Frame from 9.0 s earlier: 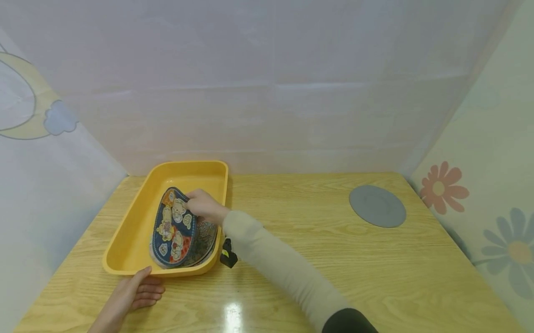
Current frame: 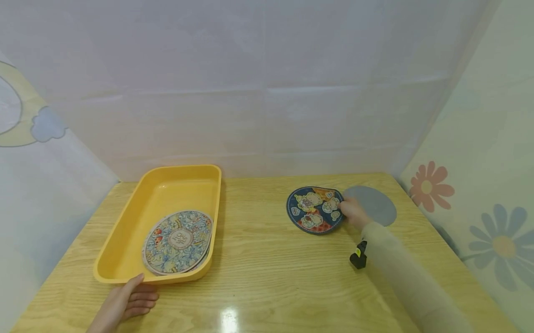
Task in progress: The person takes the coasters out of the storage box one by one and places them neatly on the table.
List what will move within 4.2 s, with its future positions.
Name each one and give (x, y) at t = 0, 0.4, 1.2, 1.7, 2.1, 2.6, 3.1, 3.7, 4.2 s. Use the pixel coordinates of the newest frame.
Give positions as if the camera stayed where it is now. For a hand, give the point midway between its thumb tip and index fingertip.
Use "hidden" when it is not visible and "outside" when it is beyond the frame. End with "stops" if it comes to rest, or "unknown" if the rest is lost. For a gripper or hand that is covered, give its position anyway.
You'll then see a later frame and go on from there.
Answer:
right hand: (344, 202) (345, 199) (337, 195) (338, 190) (338, 186) (331, 182) (320, 181) (302, 180) (285, 179)

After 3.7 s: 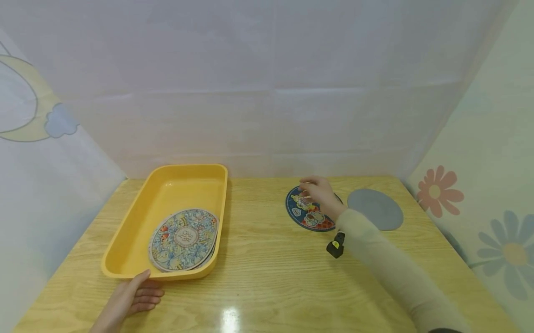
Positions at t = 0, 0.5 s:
right hand: (306, 182) (291, 180)

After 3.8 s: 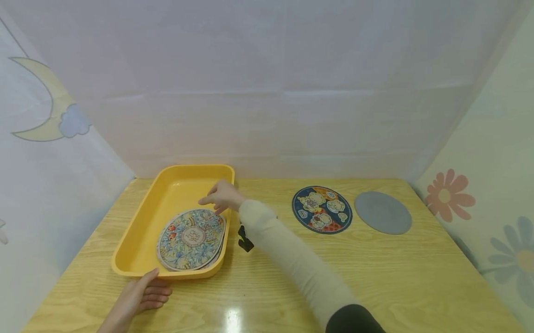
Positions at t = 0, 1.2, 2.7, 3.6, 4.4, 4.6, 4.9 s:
right hand: (206, 201) (207, 202) (204, 211) (206, 217) (210, 212) (207, 213) (203, 209)

